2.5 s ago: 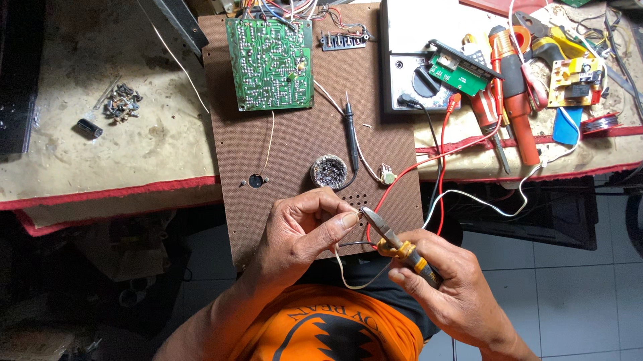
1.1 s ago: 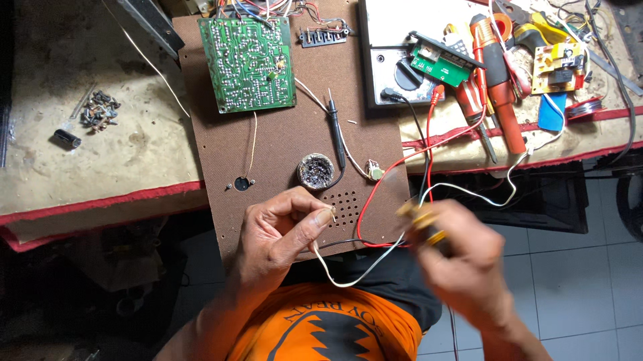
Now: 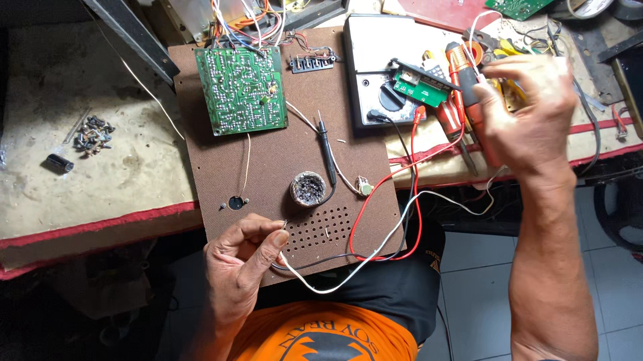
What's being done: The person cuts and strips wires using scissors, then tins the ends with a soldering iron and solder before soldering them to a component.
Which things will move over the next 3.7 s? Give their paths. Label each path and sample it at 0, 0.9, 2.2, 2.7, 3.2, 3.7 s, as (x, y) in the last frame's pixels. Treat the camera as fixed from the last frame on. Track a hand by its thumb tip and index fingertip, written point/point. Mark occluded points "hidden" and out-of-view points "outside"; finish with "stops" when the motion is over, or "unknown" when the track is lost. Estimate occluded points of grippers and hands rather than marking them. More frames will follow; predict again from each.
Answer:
white wire: (380, 249) (361, 256) (345, 259) (340, 263) (336, 257) (333, 263)
small green circuit module with black faceplate: (422, 85) (350, 164) (321, 170) stops
left hand: (284, 239)/(282, 230) (278, 236)/(278, 238) (291, 212)/(295, 215) (289, 218)/(290, 210) (312, 225)/(293, 219) (323, 242)/(315, 229)
right hand: (479, 85)/(487, 77) (379, 151)/(374, 147) (338, 182)/(341, 154) (341, 192)/(341, 173) (331, 221)/(332, 214) (330, 236)/(328, 236)

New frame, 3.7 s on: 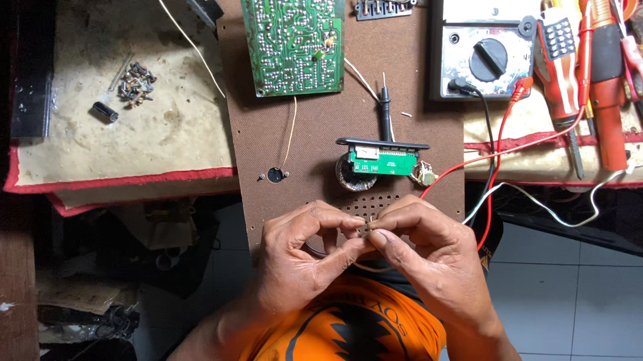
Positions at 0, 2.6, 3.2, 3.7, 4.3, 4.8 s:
white wire: (378, 270) (429, 246) (411, 252) (411, 250) (414, 247) (409, 250)
wooden-handled soldering iron: hidden (629, 255) (450, 148) (461, 150) (486, 166) (454, 153)
left hand: (368, 244)/(361, 226) (353, 183)/(348, 190) stops
right hand: (378, 237)/(375, 235) (616, 301)/(563, 266) (411, 182)/(445, 163) (416, 181)/(454, 160) (454, 189)/(483, 181) (413, 186)/(447, 170)

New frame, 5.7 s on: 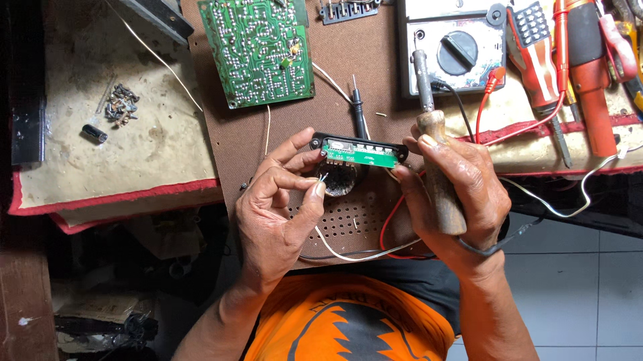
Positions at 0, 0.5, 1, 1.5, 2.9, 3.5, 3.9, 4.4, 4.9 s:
white wire: (390, 251) (378, 253) (377, 254) (378, 256) (367, 256) stops
small green circuit module with black faceplate: (360, 152) (353, 166) (354, 168) (358, 169) stops
wooden-handled soldering iron: (433, 135) (426, 152) (426, 156) (429, 166) (416, 246) stops
right hand: (401, 167)/(426, 149) (387, 184)/(416, 163) (393, 186)/(416, 175) (397, 192)/(418, 190) (419, 263)/(418, 232) stops

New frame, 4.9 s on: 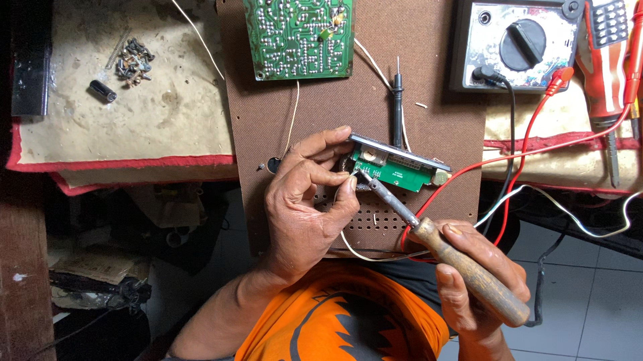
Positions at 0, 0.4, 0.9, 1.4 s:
wooden-handled soldering iron: (442, 249) (439, 247) (452, 252) (459, 250)
right hand: (447, 267)/(449, 233) (443, 266)/(445, 232) (456, 274)/(457, 237) (461, 276)/(471, 240)

